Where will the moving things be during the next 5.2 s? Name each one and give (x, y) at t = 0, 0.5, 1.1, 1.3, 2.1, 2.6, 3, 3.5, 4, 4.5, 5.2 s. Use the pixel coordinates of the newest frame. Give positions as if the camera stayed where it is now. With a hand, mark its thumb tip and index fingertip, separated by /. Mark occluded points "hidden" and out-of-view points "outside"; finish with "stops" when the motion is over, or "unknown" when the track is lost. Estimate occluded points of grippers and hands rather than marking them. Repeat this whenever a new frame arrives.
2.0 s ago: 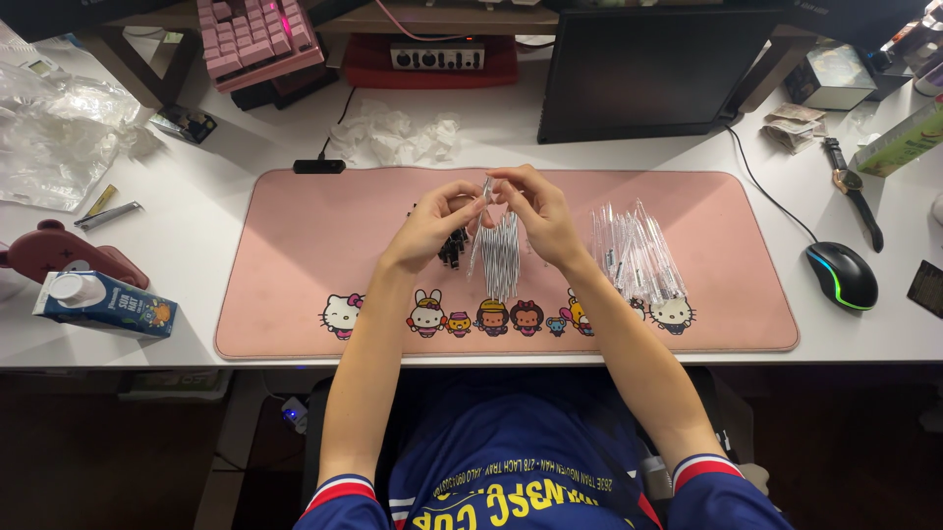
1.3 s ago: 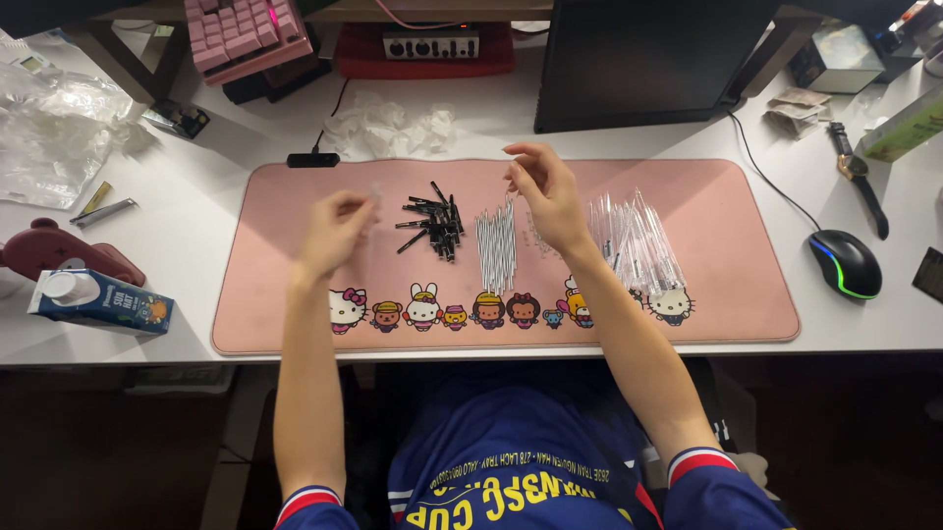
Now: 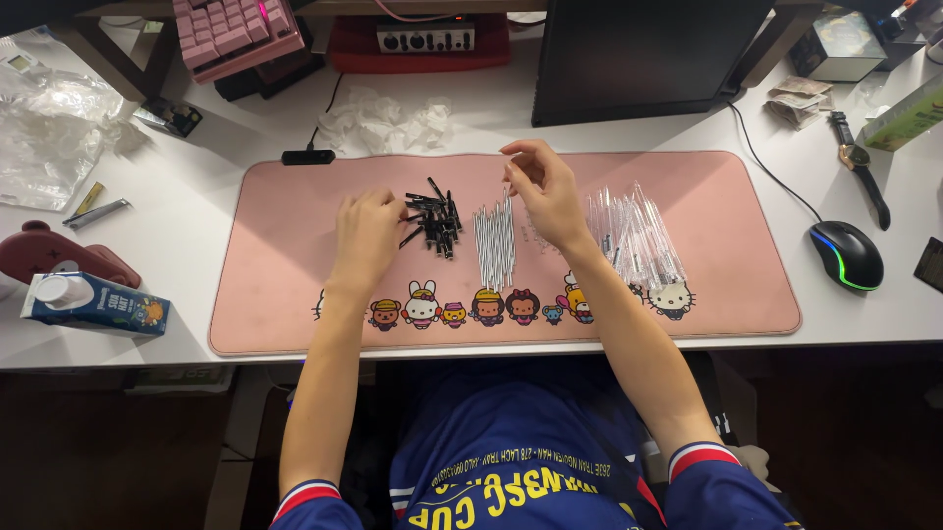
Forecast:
black pen clicker: (411, 219) (402, 167) (394, 133) (405, 135) (446, 162) (470, 178) (473, 179) (476, 179) (475, 171) (482, 154) (471, 160)
crumpled white tissue: (424, 125) (424, 125) (424, 126) (437, 124) (475, 165) (478, 161) (471, 165) (483, 157) (484, 154) (476, 154) (471, 201)
left hand: (402, 226)/(402, 220) (398, 178)/(394, 174) (400, 152)/(395, 141) (409, 155)/(405, 144) (467, 183)/(475, 182) (473, 185)/(476, 181) (477, 194)/(469, 187) (469, 181)/(478, 200) (472, 179)/(470, 184) (476, 176)/(477, 182) (474, 186)/(474, 176)
right hand: (509, 167)/(502, 151) (490, 162)/(487, 148) (439, 134)/(431, 120) (449, 119)/(447, 111) (474, 172)/(470, 159) (484, 165)/(483, 168) (480, 172)/(475, 170) (493, 161)/(484, 159) (493, 158)/(488, 157) (481, 166)/(478, 164) (471, 204)/(474, 210)

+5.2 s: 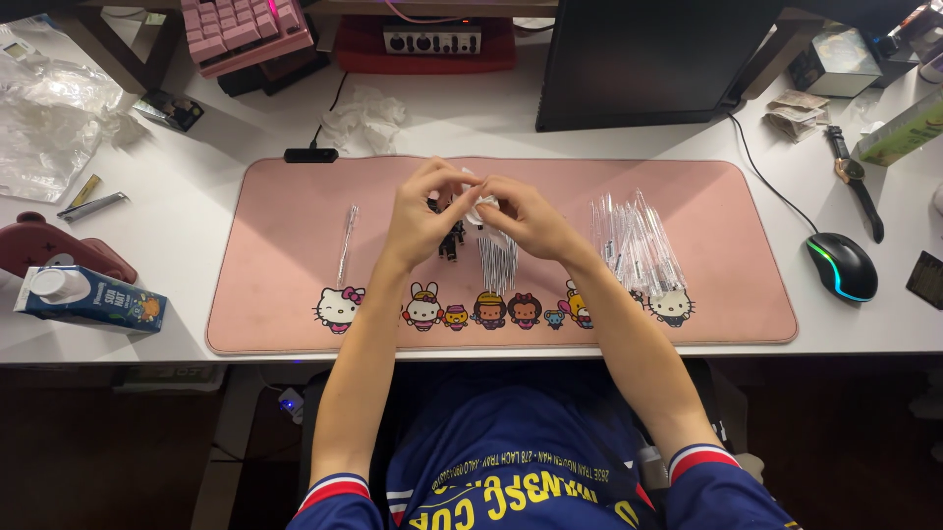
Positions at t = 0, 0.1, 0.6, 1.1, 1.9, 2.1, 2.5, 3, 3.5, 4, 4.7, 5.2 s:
clear pen barrel with refill: (348, 243) (348, 243) (348, 243) (348, 243) (348, 243) (348, 243) (348, 243) (348, 243) (348, 243) (354, 212) (489, 217) (491, 221)
black pen clicker: (478, 165) (476, 166) (468, 171) (477, 179) (430, 150) (410, 145) (432, 160) (457, 171) (481, 181) (505, 170) (531, 161) (526, 165)
crumpled white tissue: (479, 206) (479, 205) (497, 151) (479, 163) (498, 149) (474, 136) (430, 121) stops
left hand: (482, 191)/(482, 181) (479, 191)/(480, 182) (451, 168)/(448, 163) (473, 182)/(473, 172) (407, 147)/(413, 143) (385, 143)/(390, 137) (413, 150)/(414, 143) (461, 179)/(460, 168) (337, 191)/(308, 192) (366, 204)/(351, 214) (495, 211)/(501, 207) (496, 214)/(502, 216)
right hand: (477, 209)/(480, 215) (476, 209)/(477, 213) (497, 171)/(495, 175) (486, 184)/(490, 179) (502, 163)/(506, 164) (479, 155)/(486, 145) (444, 144)/(443, 119) (457, 193)/(457, 172) (485, 162)/(484, 149) (513, 146)/(512, 137) (547, 131)/(547, 131) (541, 136)/(544, 143)

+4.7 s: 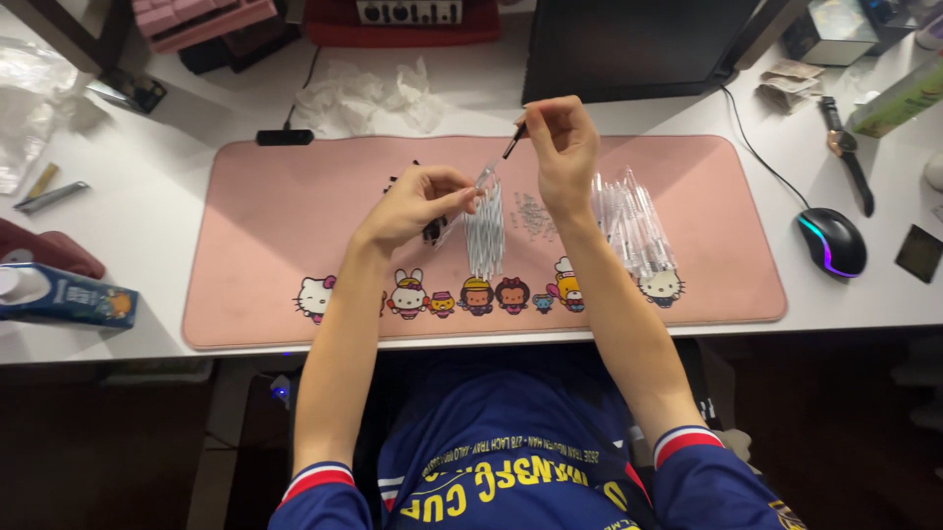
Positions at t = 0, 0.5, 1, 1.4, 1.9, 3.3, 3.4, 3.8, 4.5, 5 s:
clear pen barrel with refill: (467, 203) (469, 207) (467, 208) (465, 209) (460, 201) (487, 165) (486, 165) (484, 175) (479, 171) (454, 148)
black pen clicker: (514, 140) (509, 145) (505, 147) (502, 148) (484, 157) (511, 123) (512, 123) (502, 133) (492, 129) (507, 140)
left hand: (477, 194)/(483, 190) (478, 197)/(485, 199) (476, 197)/(487, 199) (476, 196)/(482, 190) (470, 188)/(476, 184) (470, 184)/(477, 173) (470, 186)/(477, 174) (475, 202)/(481, 186) (477, 200)/(477, 182) (439, 154)/(437, 138)
right hand: (530, 108)/(531, 108) (524, 114)/(528, 120) (520, 115)/(524, 122) (515, 119)/(517, 123) (494, 134)/(492, 135) (511, 129)/(523, 104) (512, 129)/(523, 104) (502, 134)/(510, 110) (485, 149)/(487, 111) (489, 145)/(502, 138)

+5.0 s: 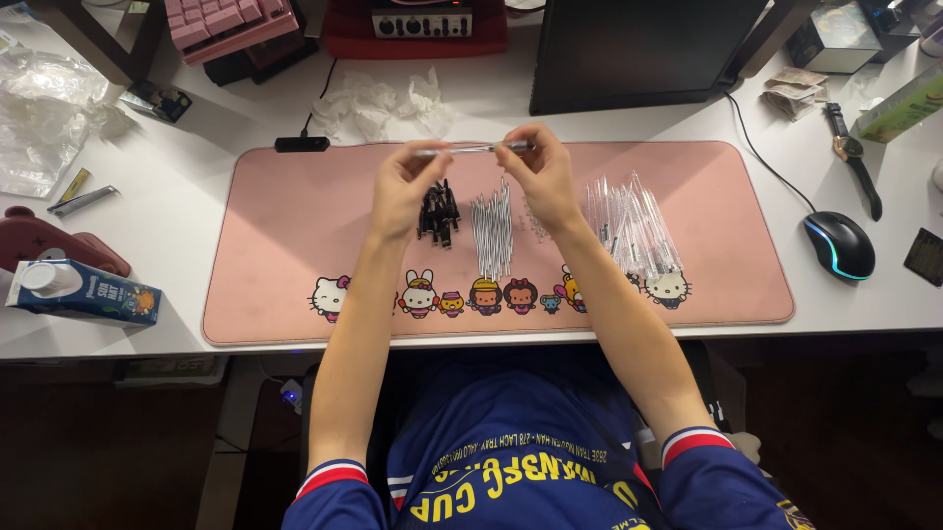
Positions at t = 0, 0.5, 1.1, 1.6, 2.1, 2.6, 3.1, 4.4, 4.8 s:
clear pen barrel with refill: (464, 149) (440, 145) (446, 164) (457, 181) (449, 163) (487, 160) (494, 175) (488, 163) (391, 138)
black pen clicker: (514, 144) (478, 160) (475, 197) (471, 225) (476, 189) (528, 128) (515, 127) (501, 120) (386, 96)
left hand: (448, 158)/(447, 143) (416, 138)/(427, 133) (429, 148)/(443, 146) (444, 156)/(463, 152) (432, 149)/(444, 142) (482, 184)/(477, 164) (485, 193)/(497, 198) (484, 194)/(488, 192) (401, 175)/(401, 172)
right hand: (497, 149)/(509, 142) (487, 173)/(478, 150) (475, 218)/(453, 177) (467, 202)/(449, 180) (479, 179)/(459, 155) (518, 134)/(511, 119) (511, 139)/(518, 109) (497, 147)/(495, 139) (537, 170)/(525, 176)

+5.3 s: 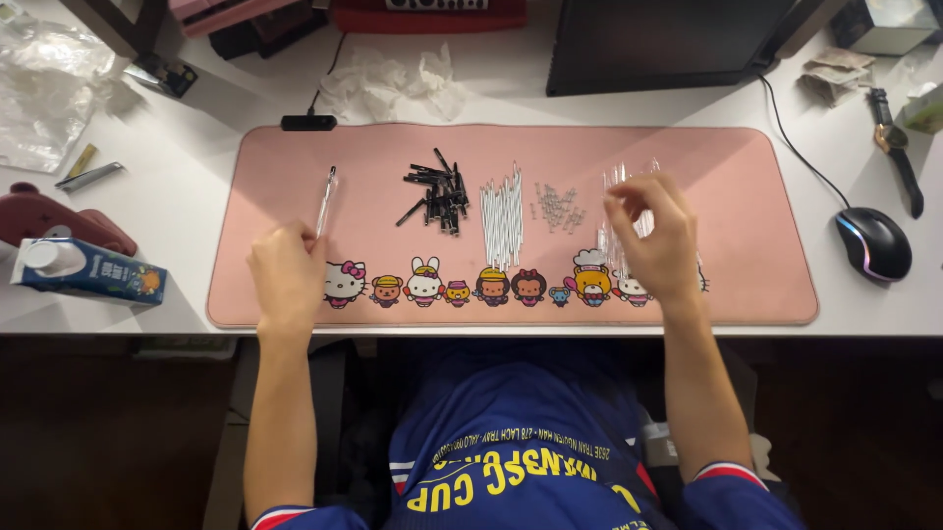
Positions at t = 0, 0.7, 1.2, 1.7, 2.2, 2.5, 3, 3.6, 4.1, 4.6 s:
crumpled white tissue: (432, 85) (432, 85) (432, 85) (432, 85) (432, 85) (435, 84) (453, 73) (477, 108) (481, 132) (489, 128)
empty clear pen barrel: hidden (687, 229) (688, 214) (587, 165) (464, 105) (377, 63) (429, 74) (482, 97) (501, 111) (510, 112)
left hand: (319, 241)/(314, 242) (337, 234)/(316, 238) (357, 229)/(336, 228) (490, 171)/(487, 178) (470, 131)/(474, 128) (395, 116)/(400, 105) (432, 123)/(437, 118) (476, 143)/(475, 133) (482, 150)/(490, 146) (488, 151)/(474, 142)
right hand: (610, 197)/(612, 193) (674, 219)/(693, 225) (686, 216)/(701, 218) (596, 170)/(600, 158) (484, 91)/(482, 88) (439, 98)/(431, 50) (462, 85)/(464, 67) (485, 129)/(487, 109) (482, 135)/(481, 126) (502, 124)/(496, 125)

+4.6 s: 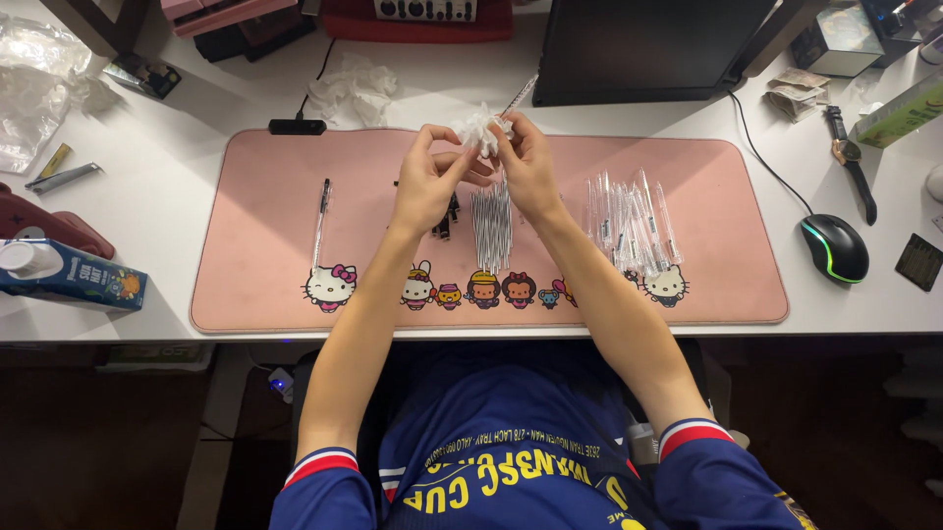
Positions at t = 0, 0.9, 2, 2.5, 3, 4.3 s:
crumpled white tissue: (480, 130) (492, 130) (521, 114) (524, 114) (507, 123) (512, 134)
empty clear pen barrel: (501, 113) (501, 129) (499, 137) (500, 139) (469, 133) (486, 165)
left hand: (480, 151)/(466, 143) (474, 154)/(472, 154) (476, 152)/(471, 153) (477, 154)/(471, 152) (458, 134)/(462, 125) (484, 160)/(478, 150)
right hand: (492, 126)/(487, 127) (501, 130)/(497, 125) (530, 114)/(528, 113) (531, 116)/(530, 114) (514, 123)/(513, 126) (509, 128)/(507, 124)

